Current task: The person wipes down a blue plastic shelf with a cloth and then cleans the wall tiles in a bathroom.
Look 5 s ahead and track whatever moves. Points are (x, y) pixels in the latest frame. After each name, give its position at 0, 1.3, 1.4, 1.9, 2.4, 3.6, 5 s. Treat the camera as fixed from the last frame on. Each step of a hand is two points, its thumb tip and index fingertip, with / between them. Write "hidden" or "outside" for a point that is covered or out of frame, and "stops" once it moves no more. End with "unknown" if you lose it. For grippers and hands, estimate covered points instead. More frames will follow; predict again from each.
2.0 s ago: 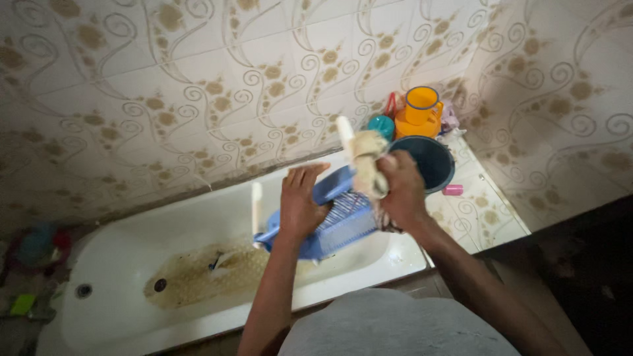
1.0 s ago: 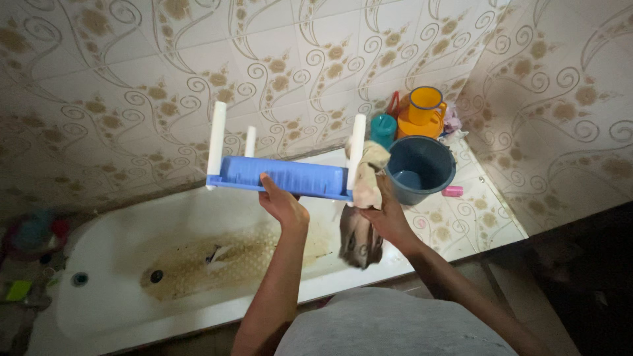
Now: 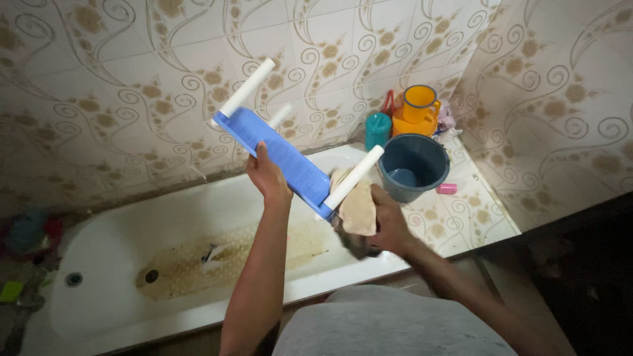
blue plastic shelf with white legs: (277, 160) (322, 163) (326, 173) (326, 168) (332, 171) (341, 196) (324, 181)
beige and pink patterned cloth: (356, 212) (355, 189) (361, 174) (361, 174) (367, 177) (377, 202) (357, 191)
left hand: (261, 145)/(267, 143) (323, 157)/(330, 158) (334, 162)/(339, 159) (338, 158)/(336, 150) (347, 158)/(341, 146) (330, 164)/(334, 152) (336, 164)/(342, 165)
right hand: (350, 230)/(349, 203) (347, 181)/(351, 152) (355, 159)/(372, 125) (358, 160)/(358, 137) (361, 152)/(367, 122) (361, 171)/(360, 164) (352, 196)/(363, 158)

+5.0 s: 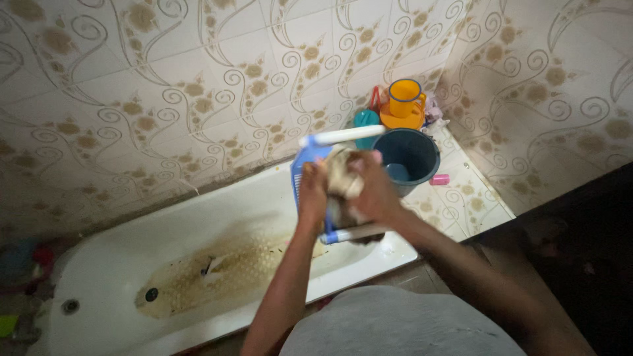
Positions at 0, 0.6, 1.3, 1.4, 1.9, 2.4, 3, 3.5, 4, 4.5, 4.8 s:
blue plastic shelf with white legs: (313, 180) (324, 189) (340, 156) (342, 154) (340, 150) (339, 147) (335, 154) (339, 202) (340, 199) (336, 195) (340, 189)
beige and pink patterned cloth: (346, 188) (352, 205) (371, 194) (371, 191) (363, 190) (358, 191) (351, 188) (365, 179) (358, 180) (362, 199) (368, 190)
left hand: (323, 163)/(330, 163) (303, 157)/(328, 161) (329, 178)/(340, 153) (334, 181)/(341, 153) (334, 182)/(341, 153) (326, 176)/(332, 153) (335, 174)/(338, 159) (343, 176)/(341, 166) (332, 165)/(333, 155) (328, 160)/(332, 153) (335, 166)/(338, 151)
right hand: (342, 193)/(350, 155) (340, 177)/(355, 167) (351, 181)/(359, 167) (350, 188)/(360, 162) (350, 201)/(358, 135) (357, 197)/(354, 163) (351, 205)/(350, 176) (364, 172)/(354, 153) (347, 163)/(353, 133) (351, 167)/(360, 144) (368, 146)/(365, 153)

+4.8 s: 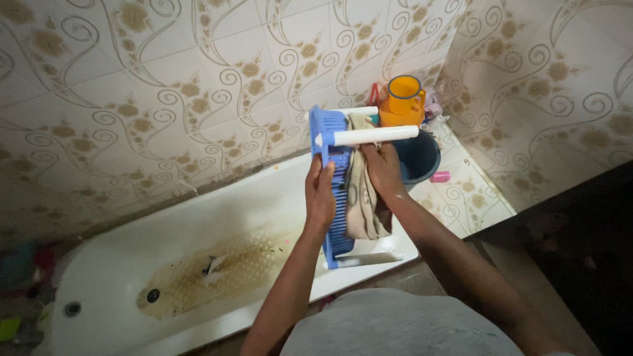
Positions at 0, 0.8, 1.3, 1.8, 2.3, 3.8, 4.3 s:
blue plastic shelf with white legs: (334, 186) (322, 196) (312, 178) (337, 151) (350, 164) (341, 156) (350, 157)
beige and pink patterned cloth: (363, 186) (343, 191) (362, 182) (411, 230) (391, 156) (365, 144) (382, 177)
left hand: (328, 163)/(331, 147) (305, 161)/(308, 148) (317, 166)/(318, 166) (328, 163)/(323, 155) (332, 160)/(332, 164) (311, 159)/(323, 156) (334, 168)/(338, 166)
right hand: (361, 141)/(359, 149) (347, 206)/(334, 187) (356, 192)/(352, 156) (390, 216)/(375, 195) (392, 171)/(398, 137) (368, 162)/(374, 134) (388, 155)/(393, 127)

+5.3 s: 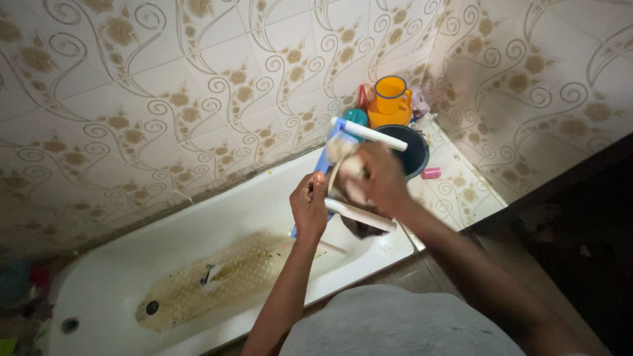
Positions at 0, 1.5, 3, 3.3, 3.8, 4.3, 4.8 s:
blue plastic shelf with white legs: (326, 170) (315, 177) (284, 153) (269, 140) (268, 146) (253, 147) (281, 139)
beige and pink patterned cloth: (354, 183) (374, 182) (365, 193) (388, 196) (347, 201) (361, 221) (394, 185)
left hand: (321, 175)/(326, 176) (343, 195)/(339, 183) (317, 181)/(308, 163) (307, 175)/(295, 157) (314, 173)/(295, 156) (315, 178)/(289, 164) (329, 185)/(306, 165)
right hand: (342, 179)/(352, 151) (353, 145)/(368, 128) (366, 186)/(356, 163) (389, 168)/(380, 156) (344, 208)/(358, 166) (365, 207)/(357, 183) (417, 140)/(406, 134)

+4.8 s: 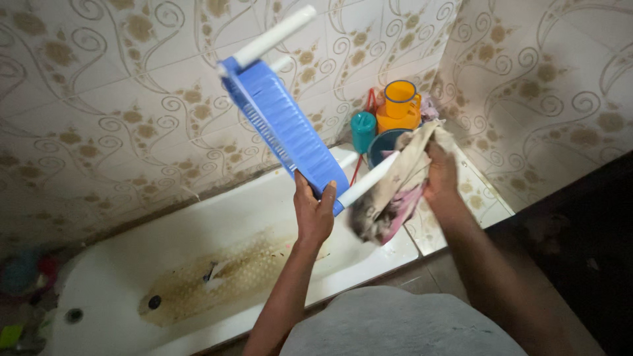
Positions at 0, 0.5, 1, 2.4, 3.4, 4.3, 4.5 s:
blue plastic shelf with white legs: (287, 133) (307, 135) (324, 139) (330, 198) (319, 188) (304, 164) (303, 155)
beige and pink patterned cloth: (400, 184) (408, 211) (336, 178) (332, 176) (344, 167) (370, 170) (377, 180)
left hand: (333, 182)/(311, 161) (322, 191)/(315, 165) (315, 173)/(330, 179) (305, 155)/(322, 150) (308, 159)/(309, 149) (328, 169)/(325, 158) (334, 175)/(327, 158)
right hand: (424, 139)/(413, 132) (396, 197)/(385, 176) (346, 191)/(342, 170) (334, 191)/(336, 169) (338, 193)/(339, 168) (368, 183)/(369, 156) (378, 193)/(377, 174)

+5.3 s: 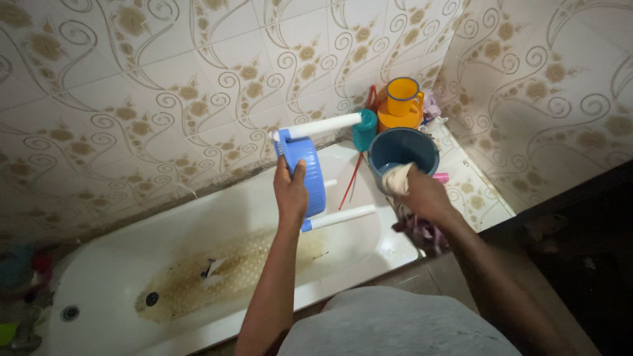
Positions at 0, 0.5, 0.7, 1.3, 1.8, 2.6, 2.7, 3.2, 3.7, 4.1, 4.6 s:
blue plastic shelf with white legs: (302, 178) (311, 176) (319, 181) (319, 174) (325, 183) (310, 139) (310, 137) (308, 151) (326, 169) (339, 181) (327, 179)
beige and pink patterned cloth: (409, 206) (327, 196) (359, 210) (365, 187) (366, 218) (382, 219) (404, 210) (341, 173) (378, 142) (366, 183) (423, 176)
left hand: (303, 161)/(300, 155) (292, 160)/(304, 158) (317, 163)/(315, 162) (336, 172)/(335, 175) (329, 180)/(332, 182) (335, 158)/(308, 141) (336, 166)/(312, 148) (327, 158)/(326, 160) (380, 202)/(358, 174) (307, 165)/(279, 154) (305, 175)/(293, 165)
right hand: (390, 197)/(405, 173) (340, 218)/(327, 201) (356, 209)/(359, 186) (357, 190)/(352, 167) (349, 238)/(344, 212) (382, 203)/(376, 187) (399, 193)/(400, 176) (345, 198)/(345, 176) (367, 159)/(374, 143) (386, 157)/(390, 158) (431, 117)/(438, 119)

